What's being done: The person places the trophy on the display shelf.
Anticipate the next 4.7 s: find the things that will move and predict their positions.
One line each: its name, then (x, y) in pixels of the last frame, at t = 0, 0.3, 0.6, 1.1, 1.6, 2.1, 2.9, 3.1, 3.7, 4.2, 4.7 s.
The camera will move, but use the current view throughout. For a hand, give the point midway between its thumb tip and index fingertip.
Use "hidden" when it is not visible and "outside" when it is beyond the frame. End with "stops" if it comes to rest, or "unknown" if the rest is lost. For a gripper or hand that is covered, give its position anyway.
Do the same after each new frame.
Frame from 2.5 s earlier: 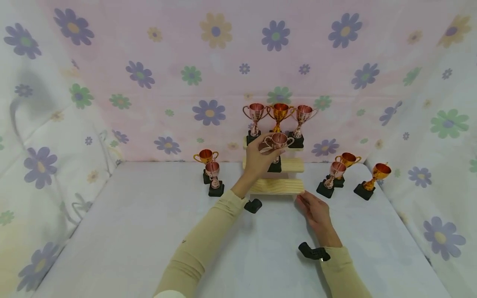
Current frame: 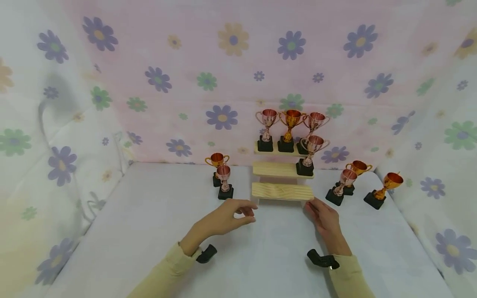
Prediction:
rose-gold trophy: (225, 182) (225, 182) (225, 182) (225, 182) (225, 182) (224, 182) (225, 182) (225, 183) (245, 179) (270, 167) (280, 159)
left hand: (252, 215) (221, 199) (191, 176) (206, 182) (215, 181) (217, 179) (219, 175) (219, 174) (238, 169) (266, 156) (277, 146)

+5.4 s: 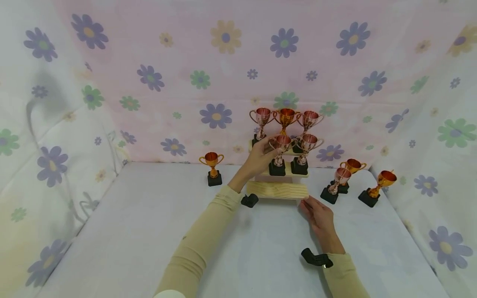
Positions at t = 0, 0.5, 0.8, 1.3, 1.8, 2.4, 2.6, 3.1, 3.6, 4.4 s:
gold trophy: (213, 168) (213, 168) (213, 168) (213, 168) (213, 168) (213, 168) (213, 170) (211, 171) (215, 173) (250, 160)
left hand: (276, 141) (270, 143) (255, 162) (209, 197) (178, 160) (203, 159) (204, 161) (207, 160) (210, 161) (246, 148)

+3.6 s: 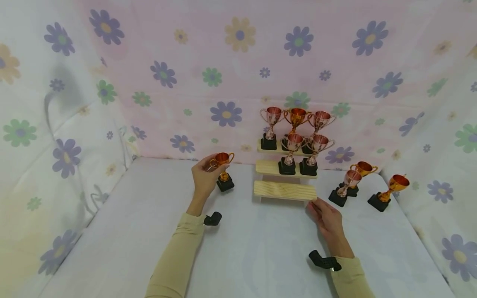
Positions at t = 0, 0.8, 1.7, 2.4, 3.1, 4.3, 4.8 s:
gold trophy: (224, 171) (259, 159) (270, 153) stops
left hand: (218, 159) (255, 147) (268, 140) (267, 139) (239, 168) (252, 189) (252, 189)
right hand: (311, 196) (312, 196) (312, 196) (312, 196) (317, 205) (344, 176) (339, 175)

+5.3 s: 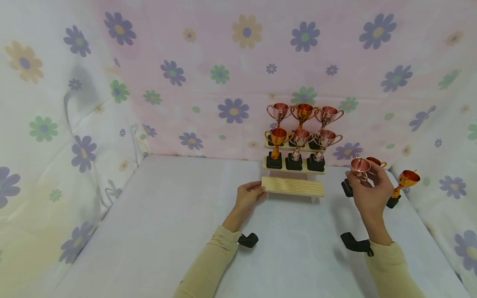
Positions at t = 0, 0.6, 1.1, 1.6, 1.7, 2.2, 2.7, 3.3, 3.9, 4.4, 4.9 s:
rose-gold trophy: (355, 176) (296, 175) (277, 174) stops
right hand: (350, 165) (294, 166) (274, 164) (273, 163) (273, 163) (273, 163) (311, 165) (421, 185) (420, 189) (405, 178) (396, 171)

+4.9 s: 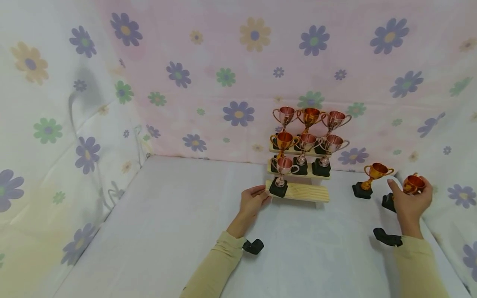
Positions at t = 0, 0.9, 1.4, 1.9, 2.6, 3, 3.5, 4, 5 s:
gold trophy: (404, 192) (392, 195) (354, 188) (321, 179) (310, 177) stops
right hand: (403, 177) (390, 182) (356, 178) (322, 170) (308, 167) (307, 166) (306, 167) (337, 165) (384, 171)

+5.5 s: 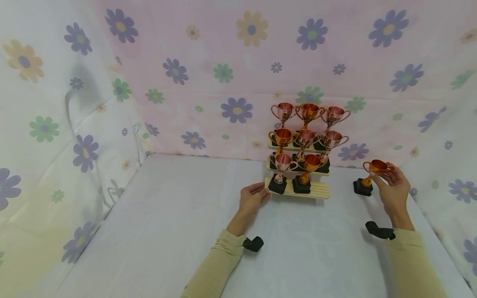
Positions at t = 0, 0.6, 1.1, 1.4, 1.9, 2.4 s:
gold trophy: (370, 177) (364, 183) (334, 180) (332, 178) stops
right hand: (373, 167) (363, 172) (334, 169) (331, 167) stops

